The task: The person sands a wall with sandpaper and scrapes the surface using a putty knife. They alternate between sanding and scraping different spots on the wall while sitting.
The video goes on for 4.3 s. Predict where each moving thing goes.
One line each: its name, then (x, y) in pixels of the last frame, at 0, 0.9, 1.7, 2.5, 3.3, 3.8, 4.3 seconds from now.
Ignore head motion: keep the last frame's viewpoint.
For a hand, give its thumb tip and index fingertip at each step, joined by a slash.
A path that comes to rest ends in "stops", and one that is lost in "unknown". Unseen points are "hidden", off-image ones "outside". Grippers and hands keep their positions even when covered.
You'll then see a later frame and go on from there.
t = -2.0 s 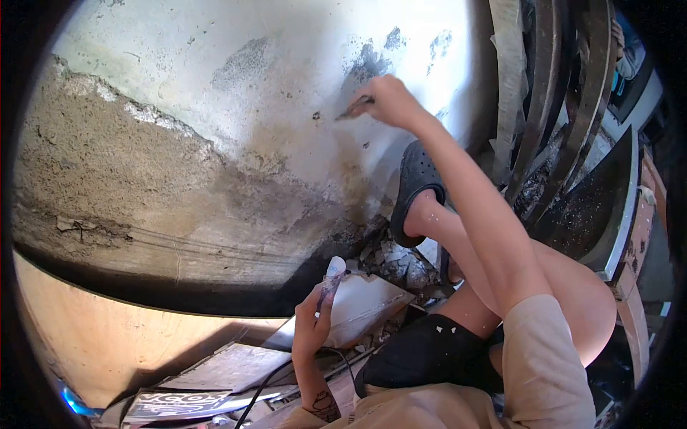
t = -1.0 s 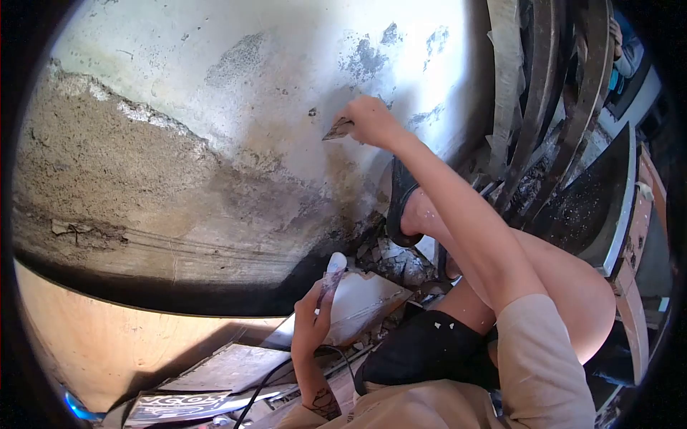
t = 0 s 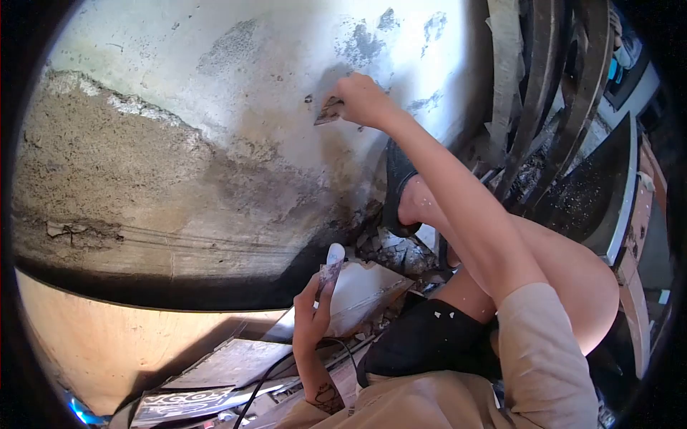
metal putty knife: (330, 113) (336, 111) (336, 105) (350, 78) (460, 65) hidden (588, 194)
folded reddish sandpaper: (332, 268) (331, 278) (329, 287) (370, 272) (372, 284) (260, 310) (472, 208)
left hand: (329, 283)/(329, 279) (330, 293)/(330, 285) (327, 295)/(327, 287) (370, 282)/(369, 277) (370, 303)/(368, 287) (264, 318)/(262, 304) (466, 226)/(467, 216)
right hand: (334, 107)/(326, 101) (337, 112)/(330, 105) (338, 107)/(332, 97) (359, 76)/(348, 69) (468, 67)/(459, 56) unknown

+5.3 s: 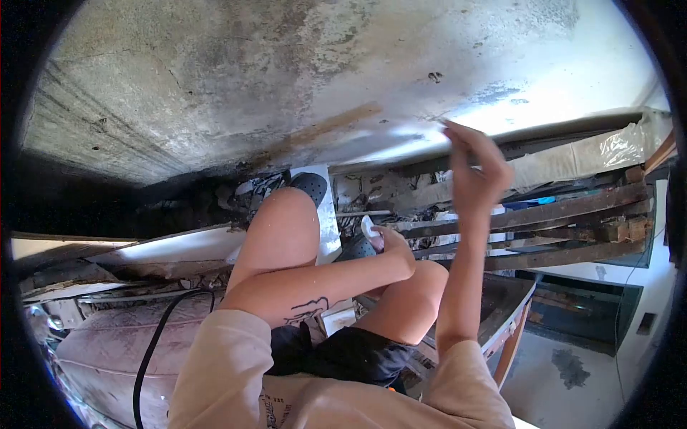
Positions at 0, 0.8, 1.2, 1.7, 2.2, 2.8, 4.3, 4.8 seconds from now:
metal putty knife: (449, 128) (497, 154) (436, 128) (468, 143) (417, 208) (434, 224) (395, 127) (417, 140)
folded reddish sandpaper: (372, 234) (363, 240) (364, 235) (369, 253) (371, 251) (391, 267) (328, 264) (338, 271)
left hand: (381, 264)/(382, 251) (373, 268)/(365, 262) (366, 262)/(355, 255) (371, 282)/(366, 274) (377, 281)/(377, 270) (388, 264)/(381, 257) (370, 284)/(366, 283) (372, 290)/(371, 289)
right hand: (449, 136)/(448, 120) (501, 168)/(509, 156) (447, 149)/(449, 134) (462, 150)/(465, 140) (417, 211)/(414, 205) (434, 227)/(436, 220) (407, 135)/(408, 128) (423, 149)/(427, 141)

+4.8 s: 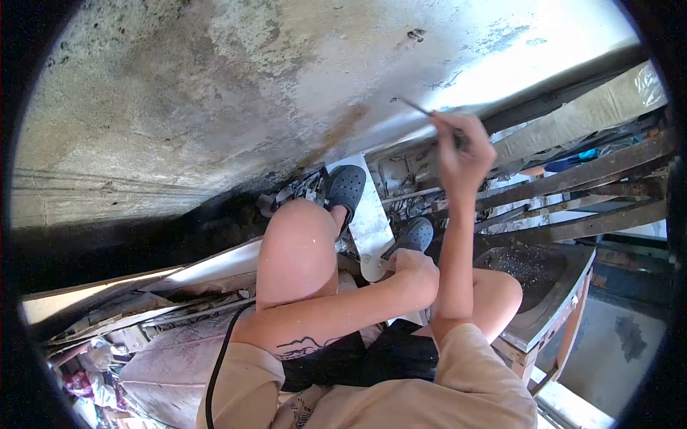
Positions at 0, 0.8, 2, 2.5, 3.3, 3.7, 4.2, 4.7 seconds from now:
metal putty knife: (427, 114) (426, 118) (402, 122) (377, 130) (367, 126) (365, 127) (363, 125) (361, 121)
folded reddish sandpaper: (377, 268) (368, 280) (369, 280) (375, 272) (385, 276) (402, 275) stops
left hand: (414, 284)/(414, 282) (403, 298)/(402, 298) (400, 301)/(399, 298) (405, 295)/(406, 292) (403, 304)/(408, 292) (419, 304)/(422, 296) (413, 301)/(414, 294) (418, 305)/(420, 296)
right hand: (437, 122)/(437, 112) (432, 127)/(434, 115) (406, 131)/(406, 121) (393, 139)/(390, 134) (382, 137)/(375, 131) (378, 136)/(375, 130) (376, 134)/(370, 130) (376, 133)/(370, 128)

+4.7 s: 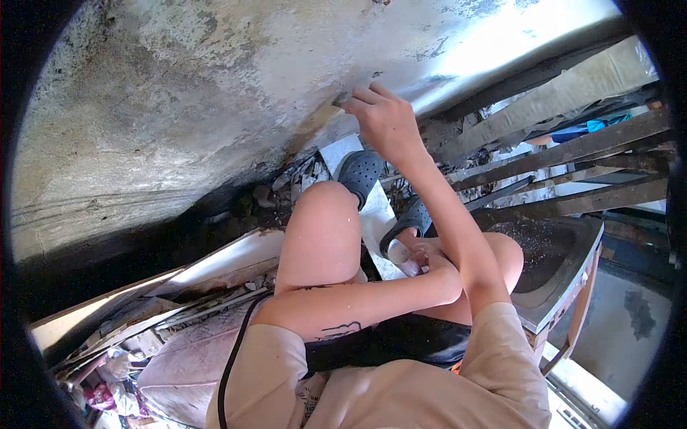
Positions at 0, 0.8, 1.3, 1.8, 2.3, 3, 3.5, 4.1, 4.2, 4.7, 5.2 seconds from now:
metal putty knife: (341, 101) (346, 130) (344, 116) (350, 107) (354, 116) (347, 109) (344, 127) (344, 106) (342, 107) (345, 111) (337, 131)
folded reddish sandpaper: (405, 256) (398, 268) (397, 265) (398, 260) (398, 263) (387, 262) (388, 259) (390, 263) (391, 263) (391, 265) (384, 264)
left hand: (421, 289)/(423, 279) (430, 297)/(427, 288) (436, 294)/(429, 285) (431, 294)/(433, 278) (420, 293)/(415, 285) (416, 289)/(408, 281) (419, 292)/(414, 283) (415, 292)/(412, 281) (418, 293)/(415, 281) (419, 293)/(416, 285) (424, 288)/(417, 278)
right hand: (358, 112)/(351, 107) (355, 131)/(350, 127) (352, 124)/(346, 122) (359, 108)/(353, 104) (364, 118)/(360, 116) (352, 111)/(349, 104) (353, 130)/(349, 129) (357, 116)/(349, 109) (355, 117)/(347, 112) (364, 121)/(355, 114) (340, 132)/(339, 127)

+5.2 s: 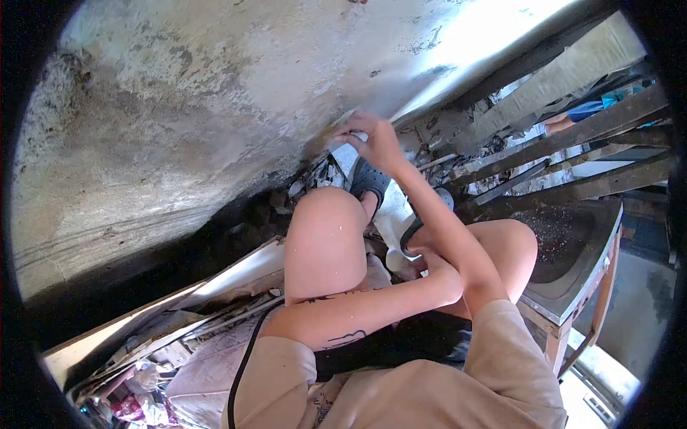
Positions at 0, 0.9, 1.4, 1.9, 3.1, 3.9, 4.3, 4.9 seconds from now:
metal putty knife: (341, 135) (354, 114) (357, 110) (359, 119) (369, 109) (367, 111) (379, 119) (364, 121)
left hand: (443, 286)/(436, 276) (443, 296)/(437, 281) (450, 299)/(446, 278) (434, 298)/(434, 288) (424, 290)/(425, 282) (425, 288)/(425, 278) (430, 283)/(434, 273) (422, 287)/(416, 280)
right hand: (345, 136)/(343, 131) (372, 125)/(362, 119) (377, 126)/(366, 115) (376, 130)/(372, 125) (381, 126)/(374, 119) (379, 132)/(369, 124) (384, 127)/(383, 121) (375, 122)/(379, 118)

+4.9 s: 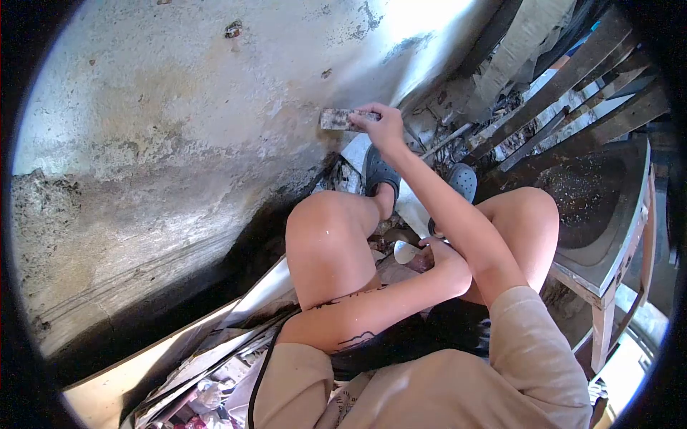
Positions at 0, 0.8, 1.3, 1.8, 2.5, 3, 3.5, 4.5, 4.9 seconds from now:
metal putty knife: (343, 119) (347, 128) (337, 127) (342, 127) (362, 137) (359, 133) (339, 141) (378, 94) (554, 205)
folded reddish sandpaper: (411, 254) (412, 258) (410, 258) (408, 258) (405, 258) (412, 258) (402, 259) (430, 234) (461, 328)
left hand: (442, 274)/(437, 267) (438, 284)/(438, 272) (442, 278)/(440, 267) (437, 282)/(440, 265) (437, 279)/(431, 270) (445, 279)/(440, 267) (442, 282)/(437, 271) (465, 249)/(463, 237) (455, 346)/(453, 328)
right hand: (354, 117)/(359, 111) (352, 127)/(357, 121) (342, 126)/(348, 118) (350, 125)/(357, 119) (364, 136)/(370, 130) (361, 128)/(369, 122) (345, 138)/(354, 135) (381, 90)/(387, 75) (570, 214)/(564, 193)

